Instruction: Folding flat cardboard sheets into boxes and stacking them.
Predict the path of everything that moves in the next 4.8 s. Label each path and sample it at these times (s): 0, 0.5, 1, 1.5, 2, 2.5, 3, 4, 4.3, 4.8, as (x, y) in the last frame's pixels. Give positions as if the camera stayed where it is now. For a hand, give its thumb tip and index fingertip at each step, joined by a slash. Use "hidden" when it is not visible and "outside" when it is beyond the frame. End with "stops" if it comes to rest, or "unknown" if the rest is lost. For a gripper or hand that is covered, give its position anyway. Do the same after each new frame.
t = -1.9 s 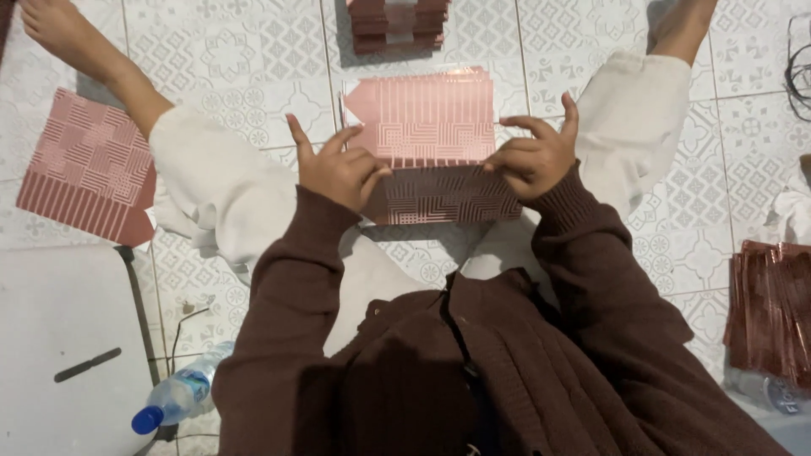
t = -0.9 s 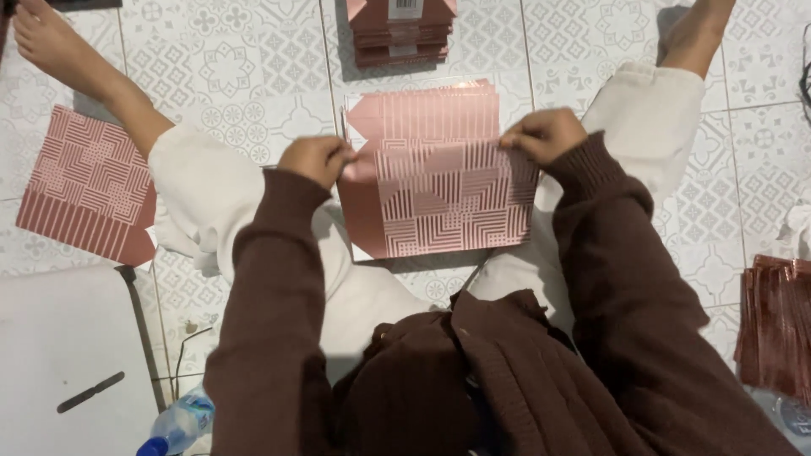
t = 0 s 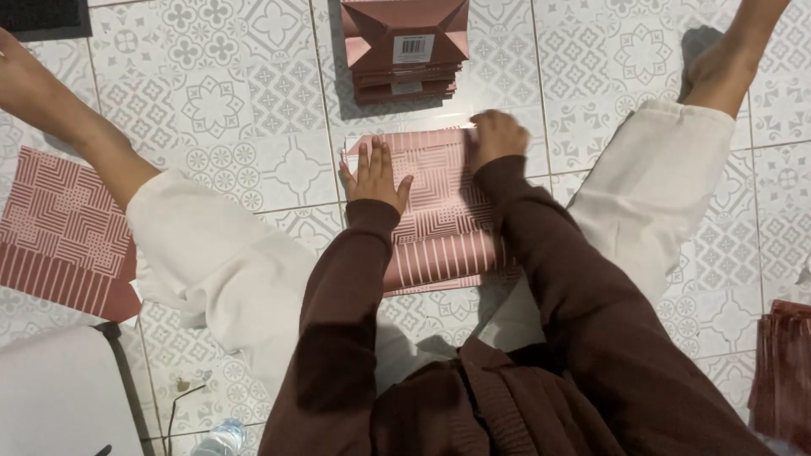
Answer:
left hand: (410, 175)/(385, 145) (411, 177)/(383, 147) (404, 180)/(384, 146) (411, 178)/(385, 148) (413, 177)/(387, 147) (432, 231)/(411, 206) (441, 273)/(414, 229) (406, 166)/(401, 142) (406, 172)/(398, 144) (403, 124)/(404, 121)
right hand: (471, 134)/(471, 120) (475, 156)/(511, 120) (403, 182)/(419, 150) (426, 227)/(438, 192) (431, 231)/(438, 198) (433, 229)/(436, 198) (431, 235)/(430, 206) (429, 229)/(426, 215) (431, 236)/(424, 221) (426, 221)/(420, 205)

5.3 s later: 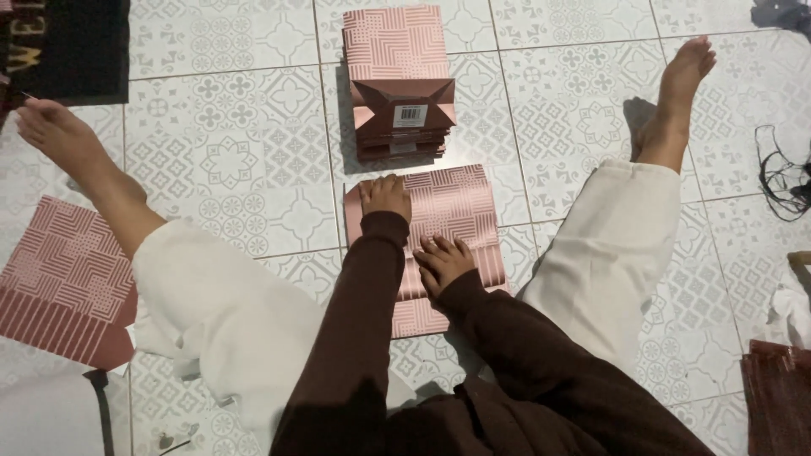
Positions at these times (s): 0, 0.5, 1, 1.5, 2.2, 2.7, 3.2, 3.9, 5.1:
left hand: (405, 191)/(401, 181) (399, 201)/(401, 180) (412, 198)/(396, 179) (415, 198)/(381, 180) (416, 198)/(382, 180) (410, 205)/(396, 185) (416, 260)/(398, 232) (420, 306)/(408, 254) (410, 301)/(401, 250)
right hand: (419, 269)/(414, 252) (391, 188)/(408, 162) (426, 181)/(453, 152) (444, 177)/(468, 151) (425, 244)/(433, 212) (416, 287)/(403, 272) (422, 271)/(412, 250) (419, 312)/(413, 250) (415, 302)/(434, 235)

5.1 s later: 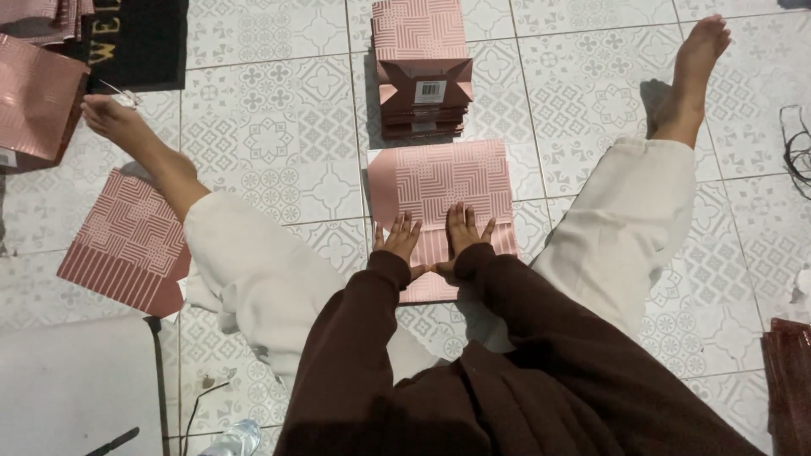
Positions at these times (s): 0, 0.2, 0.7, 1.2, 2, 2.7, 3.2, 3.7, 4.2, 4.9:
pink patterned cardboard sheet: (441, 208) (439, 208) (437, 208) (436, 205) (435, 207) (435, 207) (439, 207) (447, 204) (460, 202) (464, 201)
stack of flat pink cardboard sheets: (442, 225) (442, 225) (442, 225) (442, 225) (442, 225) (442, 225) (439, 226) (448, 224) (459, 221) (460, 224)
left hand: (427, 268)/(420, 221) (422, 267)/(411, 219) (394, 267)/(392, 222) (385, 271)/(391, 223) (373, 269)/(389, 224) (371, 277)/(384, 215) (385, 242)/(368, 225) (404, 251)/(384, 229) (416, 247)/(394, 228) (404, 181)/(394, 162)
right hand: (432, 268)/(452, 207) (434, 269)/(454, 209) (483, 263)/(494, 207) (493, 259)/(489, 210) (490, 263)/(487, 214) (501, 258)/(504, 204) (492, 231)/(514, 209) (503, 221)/(521, 201) (511, 223)/(532, 202) (514, 230)/(519, 235)

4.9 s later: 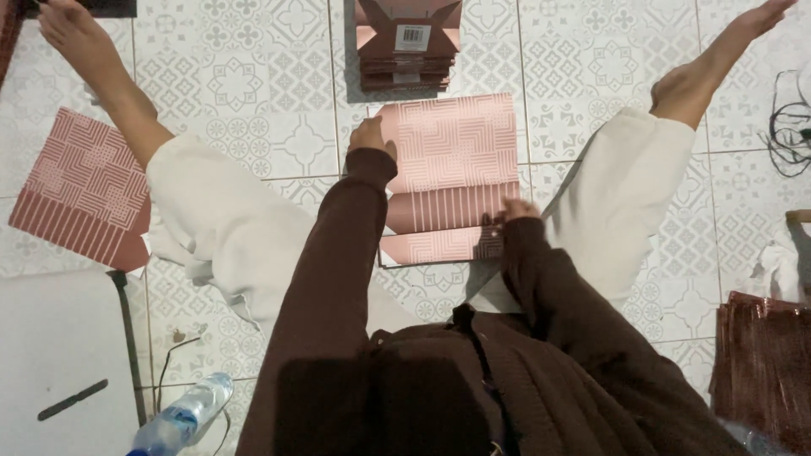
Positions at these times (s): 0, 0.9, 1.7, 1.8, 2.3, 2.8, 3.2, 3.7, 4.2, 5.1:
pink patterned cardboard sheet: (450, 165) (461, 177) (447, 175) (445, 180) (442, 184) (440, 188) (441, 188) (437, 187) stops
left hand: (388, 140)/(378, 119) (420, 177)/(427, 176) (405, 200)/(406, 162) (400, 183)/(403, 162) (399, 184)/(381, 165) (480, 155)/(482, 126) (476, 159)/(472, 129) (477, 160)/(472, 130) (477, 159)/(472, 131) (476, 143)/(476, 123)
right hand: (500, 198)/(504, 202) (480, 194)/(501, 206) (463, 195)/(505, 177) (468, 191)/(501, 174) (482, 185)/(498, 173) (480, 183)/(487, 172) (478, 173)/(487, 165) (475, 176)/(482, 166) (475, 178)/(481, 167) (469, 188)/(472, 166)

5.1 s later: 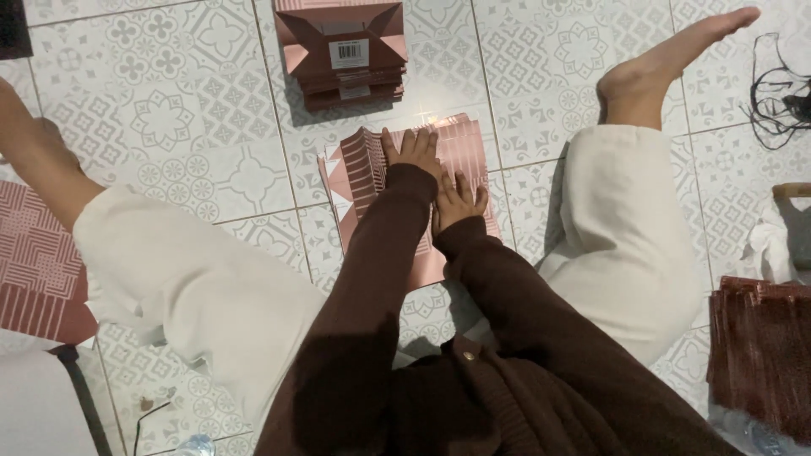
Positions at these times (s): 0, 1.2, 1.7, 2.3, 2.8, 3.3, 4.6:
left hand: (435, 156)/(434, 133) (441, 156)/(436, 131) (441, 151)/(436, 128) (390, 215)/(378, 213) (370, 220)/(371, 240) (385, 223)/(379, 228) (384, 228)/(376, 226)
right hand: (434, 205)/(434, 181) (424, 228)/(434, 199) (411, 271)/(426, 218) (411, 270)/(423, 215) (409, 254)/(423, 212) (363, 212)/(355, 179) (359, 210)/(352, 179)

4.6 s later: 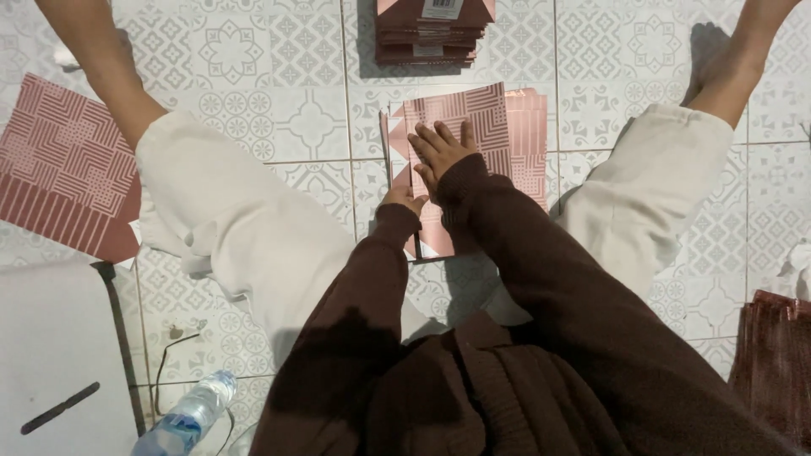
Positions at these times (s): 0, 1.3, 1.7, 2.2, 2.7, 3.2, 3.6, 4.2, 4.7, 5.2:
pink patterned cardboard sheet: (459, 171) (456, 165) (458, 165) (458, 165) (459, 164) (460, 168) (459, 172) (456, 158) (452, 148) (452, 151)
left hand: (425, 196)/(415, 194) (427, 221)/(418, 183) (435, 244)/(421, 184) (428, 245)/(415, 195) (437, 242)/(420, 184) (422, 180)/(404, 148) (430, 173)/(419, 139) (418, 172)/(411, 129) (411, 167)/(407, 119) (408, 202)/(398, 191)
right hand: (413, 168)/(409, 137) (397, 131)/(407, 99) (398, 131)/(408, 97) (394, 132)/(399, 107) (408, 140)/(412, 131) (411, 168)/(413, 131) (422, 169)/(446, 119) (413, 195)/(424, 147) (411, 186)/(423, 137) (411, 186)/(425, 137)

